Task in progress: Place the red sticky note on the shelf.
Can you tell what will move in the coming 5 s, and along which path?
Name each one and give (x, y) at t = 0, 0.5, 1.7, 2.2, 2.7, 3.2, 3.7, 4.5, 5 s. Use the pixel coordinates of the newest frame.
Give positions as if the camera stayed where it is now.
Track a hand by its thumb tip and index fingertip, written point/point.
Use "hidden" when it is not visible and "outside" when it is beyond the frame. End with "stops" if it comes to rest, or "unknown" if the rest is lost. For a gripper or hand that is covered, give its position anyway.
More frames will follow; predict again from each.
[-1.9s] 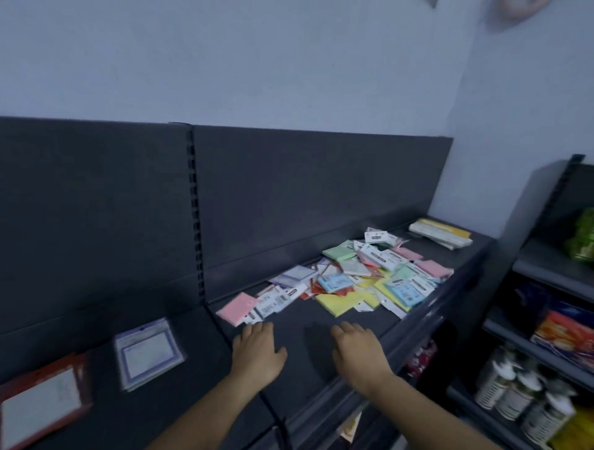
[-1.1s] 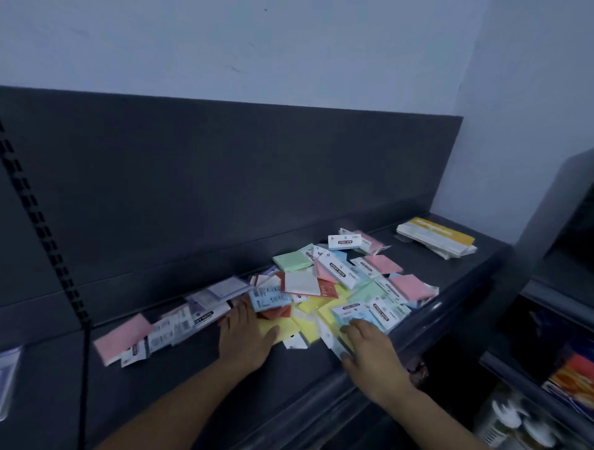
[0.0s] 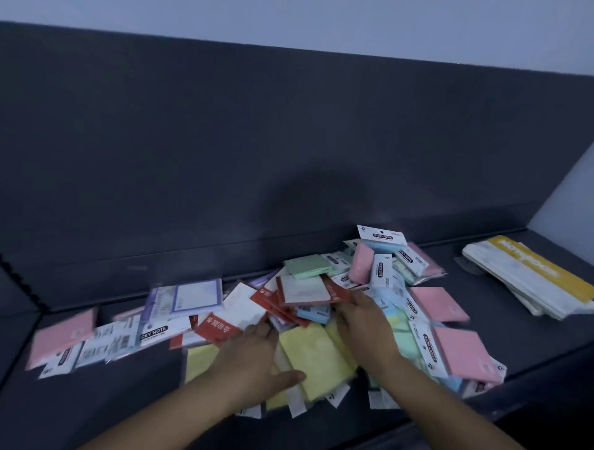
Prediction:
yellow sticky note pack: (313, 358) (297, 357) outside hidden hidden hidden hidden outside hidden
yellow sticky note pack: (341, 341) (340, 349) (79, 400) hidden hidden hidden hidden outside hidden
left hand: (304, 367)/(284, 318) (294, 345)/(269, 313) outside unknown
right hand: (341, 327)/(335, 320) (356, 380)/(330, 317) (107, 354)/(103, 352) outside unknown

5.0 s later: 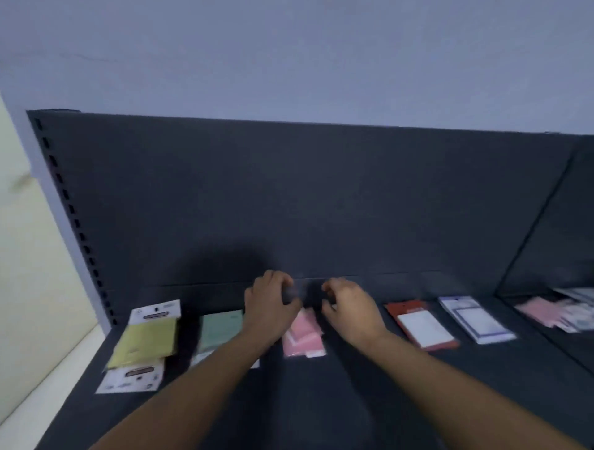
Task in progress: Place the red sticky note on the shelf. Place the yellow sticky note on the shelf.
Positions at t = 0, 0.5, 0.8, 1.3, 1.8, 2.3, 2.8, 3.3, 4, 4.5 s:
left hand: (295, 295)/(290, 281) outside outside outside outside outside outside outside outside outside
right hand: (326, 296)/(324, 287) outside outside outside outside outside outside outside outside outside

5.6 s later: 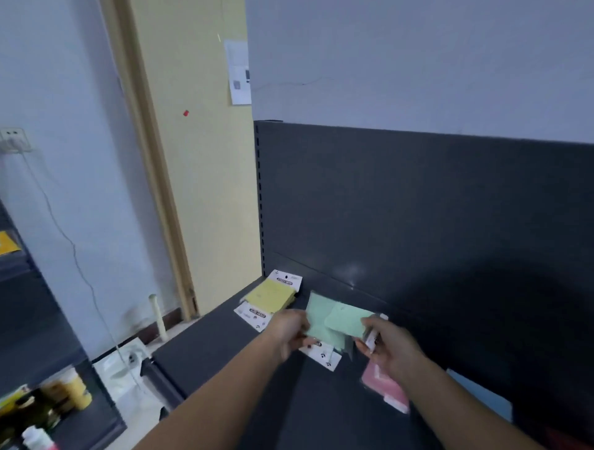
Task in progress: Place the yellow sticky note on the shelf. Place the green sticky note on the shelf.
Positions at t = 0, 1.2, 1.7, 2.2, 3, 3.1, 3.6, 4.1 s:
green sticky note pack: (351, 320) (327, 309) stops
left hand: (306, 329)/(318, 318) (458, 399)/(473, 383) unknown
right hand: (356, 324)/(359, 324) (498, 412)/(506, 388) unknown

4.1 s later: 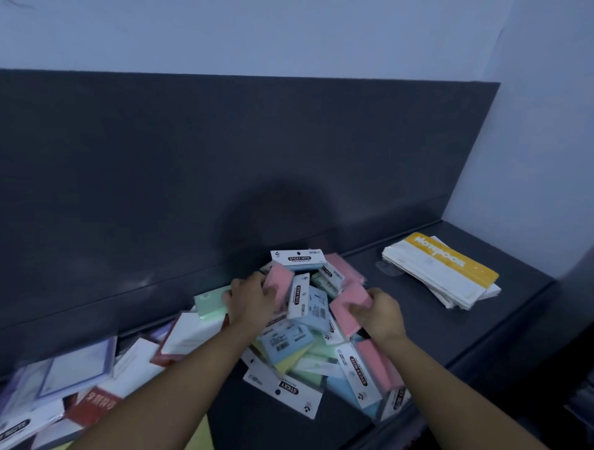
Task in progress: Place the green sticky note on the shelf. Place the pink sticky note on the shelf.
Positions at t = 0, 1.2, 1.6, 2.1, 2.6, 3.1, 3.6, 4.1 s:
pink sticky note pack: (349, 307) outside hidden hidden hidden hidden hidden hidden
right hand: (347, 302)/(362, 297) outside unknown

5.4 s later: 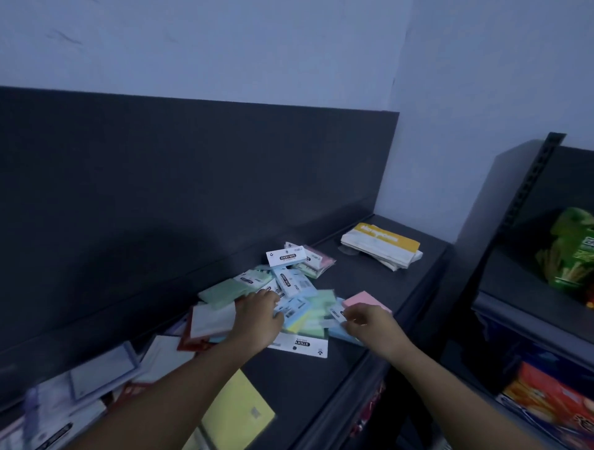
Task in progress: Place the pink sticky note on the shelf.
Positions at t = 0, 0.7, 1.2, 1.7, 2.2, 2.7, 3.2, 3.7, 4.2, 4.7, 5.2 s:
pink sticky note pack: (366, 303) (369, 314) (385, 288) stops
blue sticky note pack: (287, 258) (292, 255) (288, 250) (253, 241) (148, 283) outside hidden hidden hidden hidden hidden
blue sticky note pack: (295, 282) (295, 282) (295, 282) (291, 276) (274, 249) (106, 361) hidden hidden hidden hidden hidden
left hand: (280, 306)/(278, 294) (282, 266)/(281, 246) (271, 251)/(272, 255) (236, 245)/(234, 251) (121, 294)/(129, 295) outside unknown
right hand: (343, 320)/(343, 311) (349, 307)/(332, 290) (327, 297)/(316, 277) (278, 296)/(291, 283) (292, 237)/(294, 242) (140, 359)/(136, 354) unknown

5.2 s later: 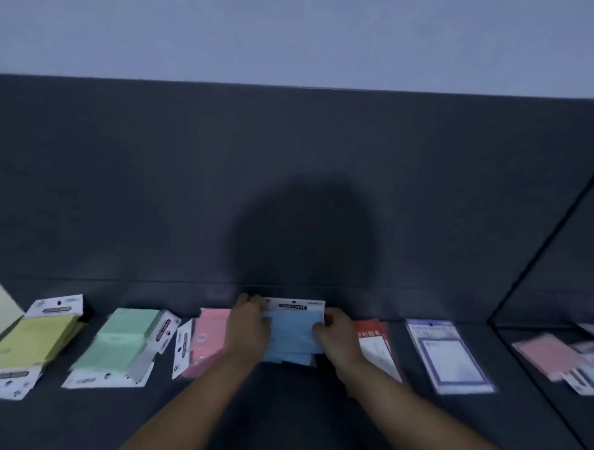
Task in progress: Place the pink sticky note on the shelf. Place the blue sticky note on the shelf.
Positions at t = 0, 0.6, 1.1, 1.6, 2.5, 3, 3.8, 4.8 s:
blue sticky note pack: (290, 345) (277, 357) hidden hidden hidden hidden hidden hidden
left hand: (259, 317)/(265, 307) (408, 332)/(419, 318) outside outside outside outside outside outside
right hand: (318, 327)/(310, 318) (455, 381)/(450, 372) outside unknown

